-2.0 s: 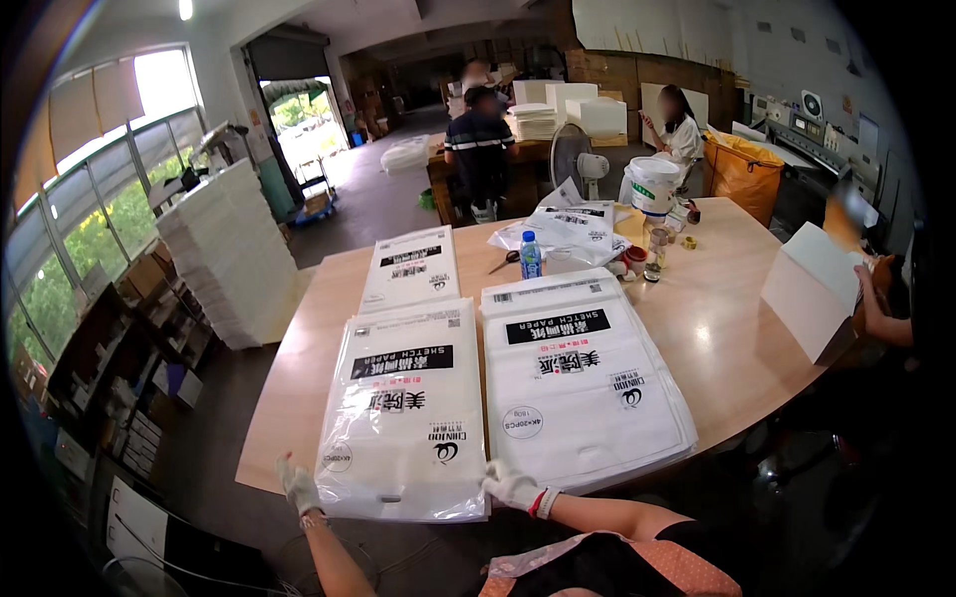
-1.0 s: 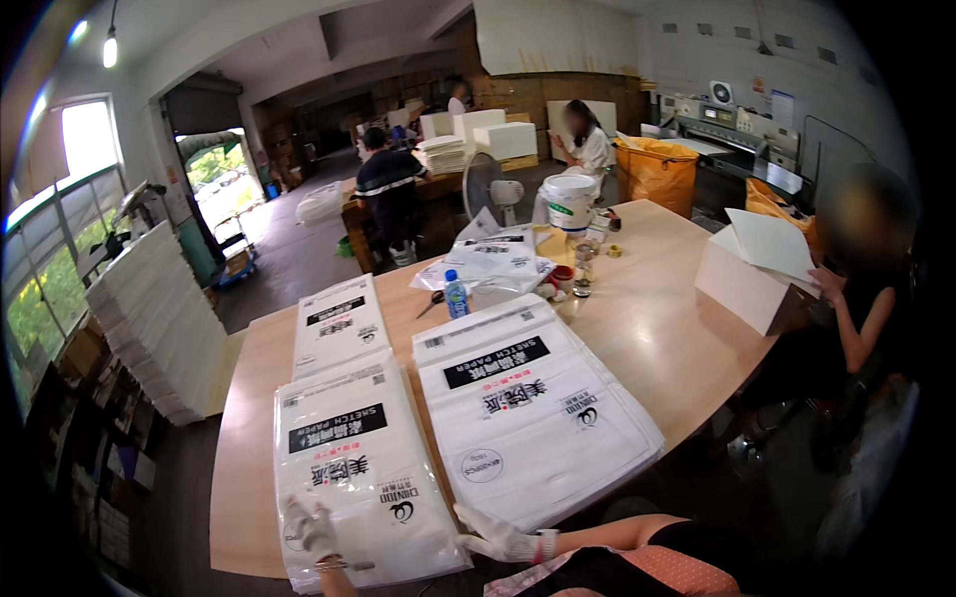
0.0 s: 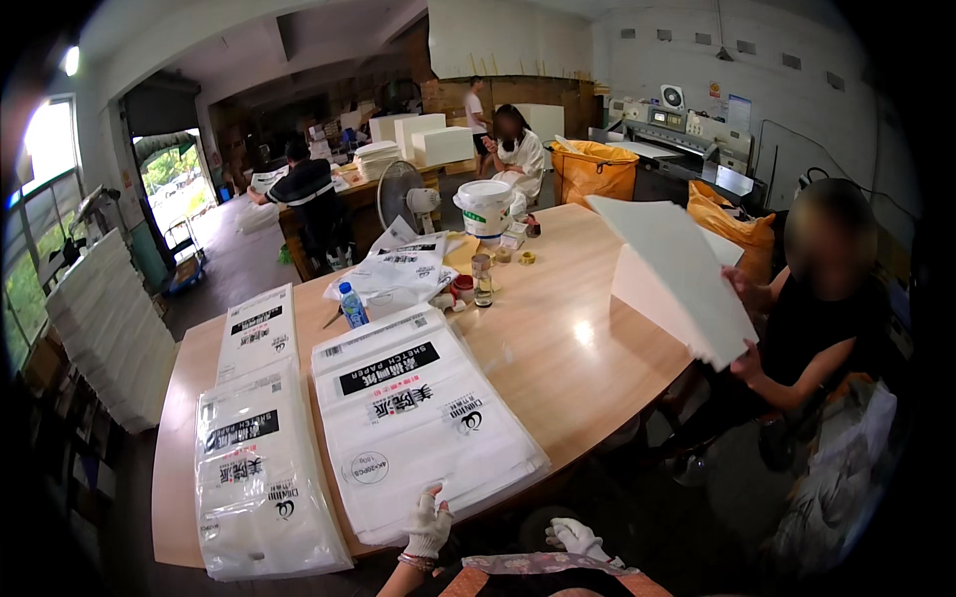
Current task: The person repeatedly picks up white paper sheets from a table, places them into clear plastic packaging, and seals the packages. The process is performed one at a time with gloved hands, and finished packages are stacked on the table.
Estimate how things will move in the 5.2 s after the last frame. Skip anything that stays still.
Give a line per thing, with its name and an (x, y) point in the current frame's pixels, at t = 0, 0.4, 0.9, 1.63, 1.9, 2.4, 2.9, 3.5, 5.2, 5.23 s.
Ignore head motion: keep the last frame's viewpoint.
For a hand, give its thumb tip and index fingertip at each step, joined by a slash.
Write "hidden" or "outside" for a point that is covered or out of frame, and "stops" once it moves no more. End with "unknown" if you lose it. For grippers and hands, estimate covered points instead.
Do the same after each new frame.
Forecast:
printed clear plastic bag: (415, 413) (415, 413) (415, 413) (415, 413) (415, 413) (416, 411) (414, 407) (428, 359) (237, 455) (240, 465)
white paper sheets: hidden (631, 369) (631, 369) (630, 414) (609, 450) (595, 436) (463, 496) (481, 498) hidden hidden
left hand: (444, 504)/(437, 488) (460, 518)/(464, 509) (482, 526)/(485, 517) (552, 452)/(557, 444) (573, 488)/(555, 466) (446, 481)/(434, 470) (420, 409)/(423, 412) (497, 438)/(493, 418) (185, 529)/(189, 523) (193, 531)/(197, 528)
right hand: (558, 527)/(553, 522) (603, 498)/(593, 496) (606, 475)/(609, 436) (625, 452)/(622, 445) (630, 451)/(612, 455) (613, 481)/(612, 477) (555, 535)/(568, 529) (555, 424)/(561, 410) (334, 517)/(330, 521) (329, 525)/(326, 528)

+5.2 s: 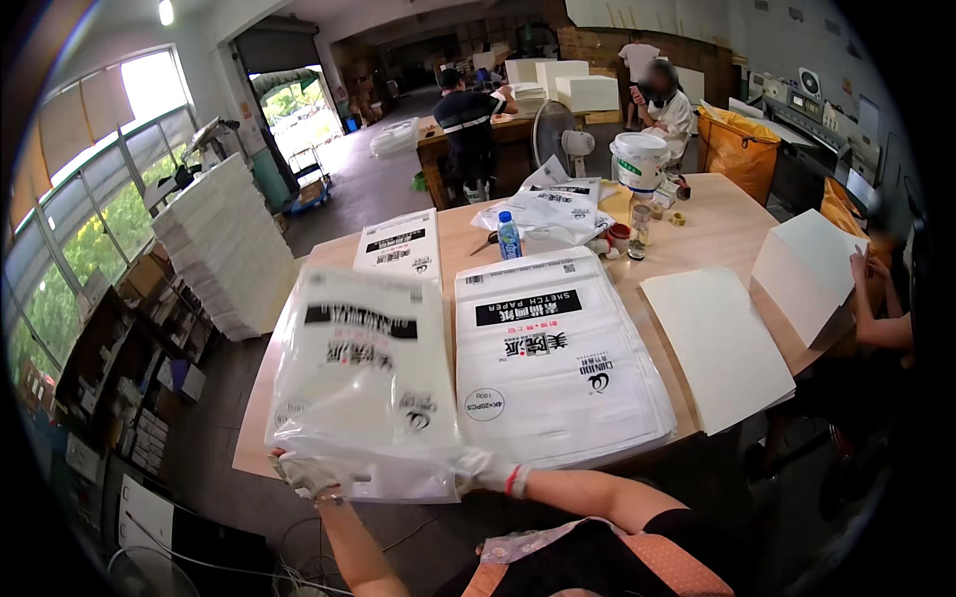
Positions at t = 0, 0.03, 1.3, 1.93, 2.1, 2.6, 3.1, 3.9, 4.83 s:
printed clear plastic bag: (363, 373) (362, 384) (378, 389) stops
printed clear plastic bag: (553, 355) (553, 355) (553, 355) (553, 355) (553, 355) (596, 353) (576, 336) (582, 315) (586, 404)
white paper sheets: (717, 343) (717, 343) (736, 337) (739, 408) (742, 399) (731, 406) (634, 447) (623, 447) hidden
left hand: (285, 445)/(292, 439) (291, 447)/(296, 444) (680, 456)/(690, 453) (669, 427)/(670, 420) (697, 468)/(693, 439) (555, 429)/(545, 420) (601, 306)/(601, 309) (544, 388)/(546, 377) (495, 517)/(496, 508)
right hand: (456, 449)/(448, 452) (447, 457)/(441, 459) (705, 411)/(713, 393) (751, 428)/(742, 428) (743, 434)/(719, 434) (728, 468)/(725, 468) (668, 517)/(676, 514) (665, 340)/(665, 338) (693, 483)/(690, 465)

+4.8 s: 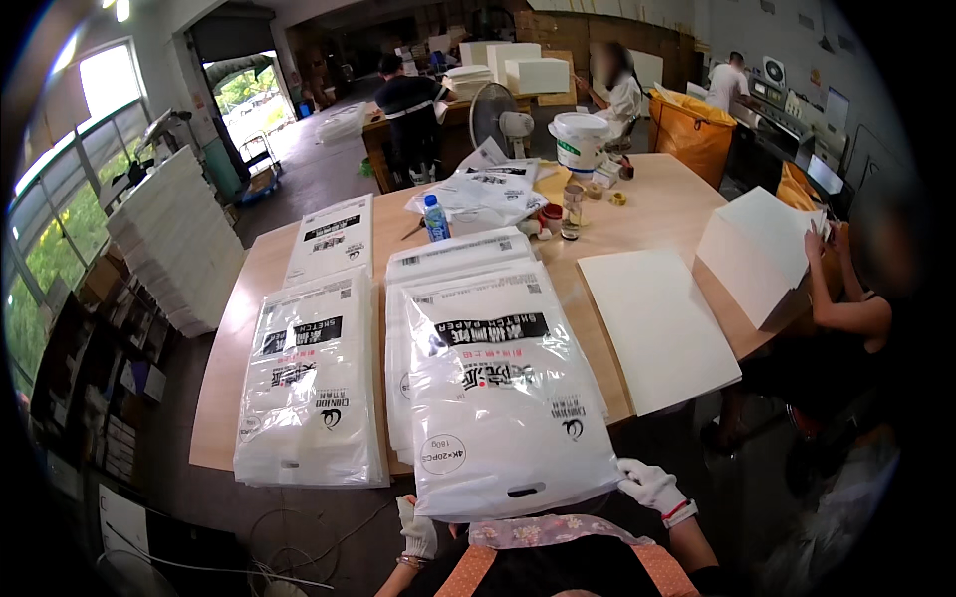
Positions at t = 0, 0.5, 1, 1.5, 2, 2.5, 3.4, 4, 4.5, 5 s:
printed clear plastic bag: (500, 388) (330, 358) (313, 376) stops
printed clear plastic bag: (448, 261) (448, 261) (448, 261) (448, 261) (448, 261) (448, 261) (478, 331) (512, 310) (528, 402) (527, 386)
white paper sheets: (657, 325) (657, 325) (657, 325) (661, 324) (662, 327) (647, 387) (544, 428) (541, 445) hidden hidden
left hand: (425, 499)/(426, 491) (256, 453)/(253, 447) (251, 457)/(247, 458) (472, 442)/(482, 432) (616, 386)/(624, 388) (637, 468)/(635, 430) (502, 307)/(502, 309) (526, 409)/(530, 394) (458, 524)/(461, 510) (455, 474)/(457, 470)
right hand: (629, 469)/(625, 450) (437, 423)/(429, 419) (506, 445)/(505, 435) (641, 412)/(660, 369) (650, 396)/(652, 395) (669, 423)/(658, 420) (600, 494)/(616, 486) (613, 362)/(621, 343) (623, 486)/(625, 457) (624, 446)/(619, 439)

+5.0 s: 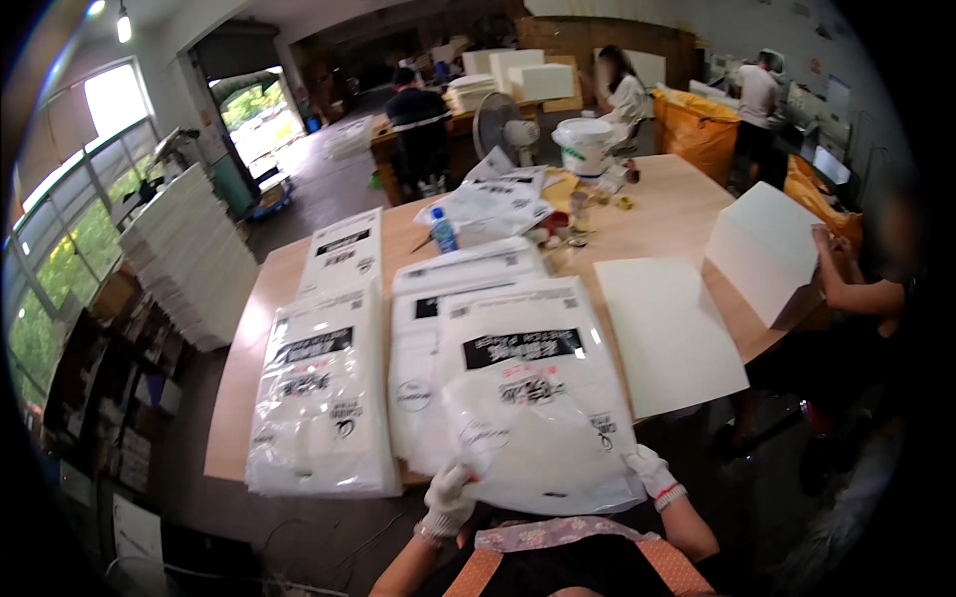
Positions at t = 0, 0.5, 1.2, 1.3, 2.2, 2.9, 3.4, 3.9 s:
printed clear plastic bag: (535, 396) (310, 382) (319, 388) stops
printed clear plastic bag: (426, 321) (426, 321) (426, 321) (426, 321) (426, 321) (452, 342) (484, 296) (525, 309)
white paper sheets: (669, 331) (669, 331) (664, 333) (673, 331) (666, 405) (580, 430) (596, 425) (540, 432)
left hand: (463, 484)/(465, 481) (233, 444)/(240, 434) (487, 500)/(483, 495) (539, 472)/(538, 467) (645, 484)/(651, 451) (510, 358)/(512, 362) (603, 387)/(608, 366) (449, 373)/(450, 364)
right hand: (634, 453)/(629, 445) (384, 464)/(383, 460) (659, 417)/(659, 397) (663, 409)/(667, 399) (670, 439)/(670, 436) (622, 498)/(626, 492) (613, 394)/(623, 379) (610, 357)/(614, 339)

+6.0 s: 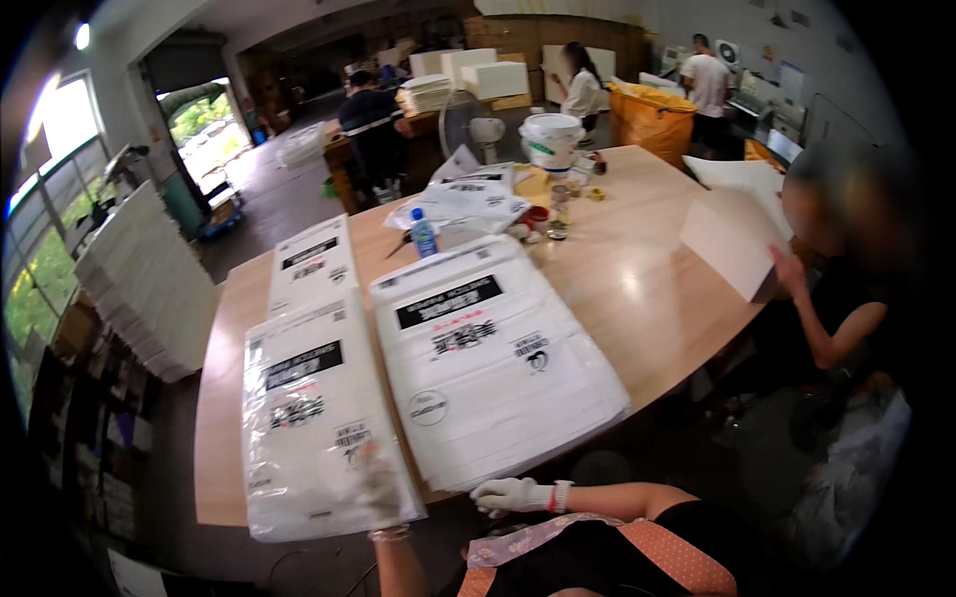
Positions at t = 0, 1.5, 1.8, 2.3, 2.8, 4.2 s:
printed clear plastic bag: (481, 351) (481, 351) (481, 351) (481, 353) (491, 333) (559, 408)
white paper sheets: hidden (665, 368) (661, 366) (673, 383) (568, 439) hidden
left hand: (377, 468)/(356, 450) (628, 392)/(629, 389) (651, 443)/(641, 413) (502, 418)/(495, 412) (506, 294)/(512, 292) (519, 535)/(513, 519)
right hand: (480, 500)/(474, 498) (697, 389)/(691, 395) (678, 406)/(669, 400) (689, 436)/(687, 431) (630, 487)/(645, 476) (667, 455)/(665, 430)

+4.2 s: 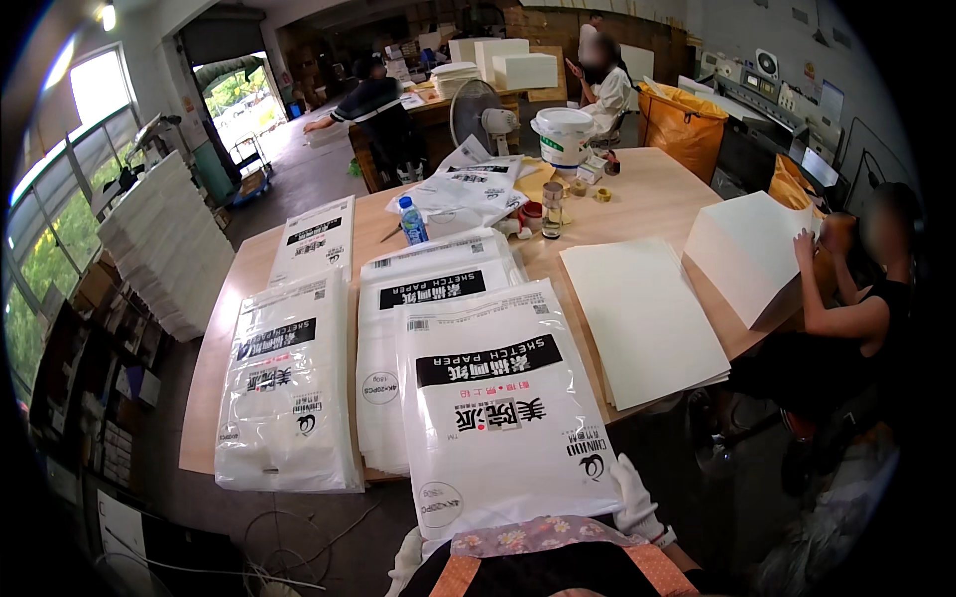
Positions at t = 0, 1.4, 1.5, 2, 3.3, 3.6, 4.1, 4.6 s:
printed clear plastic bag: (500, 410) (283, 383) stops
printed clear plastic bag: (426, 284) (426, 284) (426, 284) (426, 284) (441, 338) (423, 330) (409, 328) (423, 281)
white paper sheets: (642, 316) (642, 316) (642, 316) (652, 311) (622, 402) (506, 439) (526, 440) (544, 438)
left hand: (436, 527)/(437, 510) (249, 490)/(255, 483) (313, 509)/(318, 505) (469, 488)/(465, 483) (458, 404)/(454, 398) (468, 379)/(468, 377) (471, 342)/(475, 345) (547, 382)/(553, 360)
right hand: (606, 481)/(609, 455) (402, 451)/(397, 448) (536, 393)/(544, 378) (627, 375)/(639, 367) (643, 464)/(642, 463) (576, 500)/(587, 496) (580, 529)/(594, 523) (576, 392)/(584, 383)

